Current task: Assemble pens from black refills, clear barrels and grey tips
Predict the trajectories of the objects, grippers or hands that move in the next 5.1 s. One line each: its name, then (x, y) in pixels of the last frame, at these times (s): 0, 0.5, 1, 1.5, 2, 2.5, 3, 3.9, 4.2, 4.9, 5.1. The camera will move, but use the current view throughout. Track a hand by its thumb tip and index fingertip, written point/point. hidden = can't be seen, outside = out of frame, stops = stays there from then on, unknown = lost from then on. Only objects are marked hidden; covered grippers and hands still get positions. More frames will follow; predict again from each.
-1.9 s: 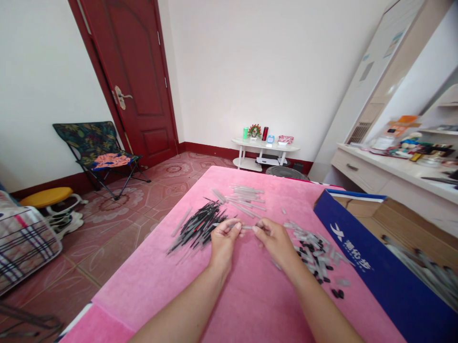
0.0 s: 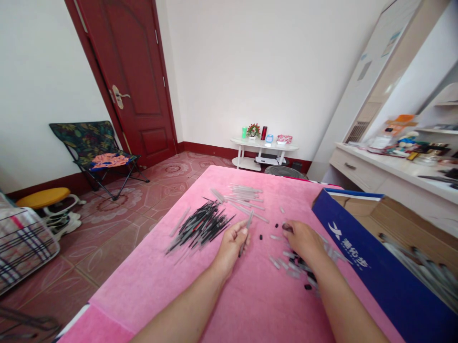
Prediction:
black pen refill: hidden hidden hidden hidden hidden hidden hidden hidden hidden (226, 213) (242, 235)
grey pen tip: hidden (273, 218) (268, 222) (263, 226) (264, 224) hidden hidden hidden hidden hidden hidden
left hand: (247, 228)/(251, 221) (255, 234)/(258, 229) (255, 236)/(259, 231) (252, 238)/(256, 235) (250, 233)/(254, 230) (242, 227)/(253, 227) (243, 227)/(254, 232) (213, 235)/(213, 232) (212, 237)/(214, 235) (229, 217)/(228, 219) (246, 225)/(246, 227)
right hand: (286, 232)/(284, 229) (276, 216)/(277, 215) (269, 219)/(271, 218) (263, 222)/(267, 225) (264, 219)/(267, 220) unknown

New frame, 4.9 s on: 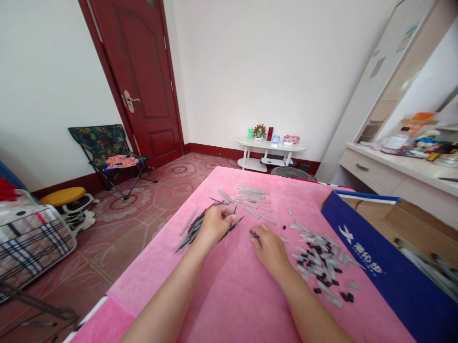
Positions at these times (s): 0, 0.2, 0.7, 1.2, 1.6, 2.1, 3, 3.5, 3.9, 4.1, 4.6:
clear pen barrel: (259, 215) (259, 215) (259, 215) (259, 215) (259, 215) (247, 216) (228, 217) (227, 219) (225, 218) (225, 218) (230, 220)
black pen refill: (234, 213) (250, 236) (254, 242) (254, 242) (258, 249) (256, 241) (246, 224) (251, 221) (274, 221) (266, 223) (266, 227)
left hand: (237, 218)/(236, 220) (254, 226)/(254, 228) (257, 231)/(256, 232) (258, 232)/(256, 233) (263, 240)/(260, 238) (258, 233)/(257, 233) (243, 222)/(245, 217) (235, 218)/(236, 214) (231, 216)/(229, 210) (232, 217)/(230, 211) (241, 221)/(239, 214)
right hand: (256, 238)/(251, 233) (264, 231)/(259, 225) (285, 230)/(280, 228) (285, 240)/(281, 238) (280, 234)/(277, 232) (270, 227)/(264, 219) (260, 229)/(256, 231) (266, 229)/(262, 231) (294, 227)/(289, 233) (289, 230)/(288, 238) (288, 231)/(286, 238)

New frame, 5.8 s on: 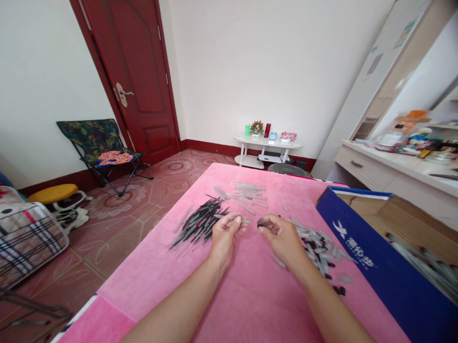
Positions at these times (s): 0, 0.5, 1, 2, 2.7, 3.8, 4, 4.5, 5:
clear pen barrel: (233, 219) (233, 220) (233, 220) (238, 224) (236, 222) (242, 227) (249, 223) (264, 227) (260, 229)
small black end cap: (259, 225) (256, 225) (255, 225) hidden (255, 227) (251, 239) hidden hidden hidden
left hand: (240, 219)/(240, 214) (242, 220)/(243, 216) (244, 222)/(244, 216) (246, 223)/(245, 217) (245, 222)/(245, 217) (245, 222)/(247, 215) (250, 225)/(250, 211) (258, 234)/(263, 227) (260, 235)/(267, 228)
right hand: (263, 228)/(258, 226) (260, 228)/(257, 226) (259, 229)/(256, 227) (258, 224)/(258, 238) (264, 220)/(263, 238) (276, 233)/(271, 228) (283, 217)/(283, 214) (284, 215)/(285, 213) (275, 221)/(275, 219)

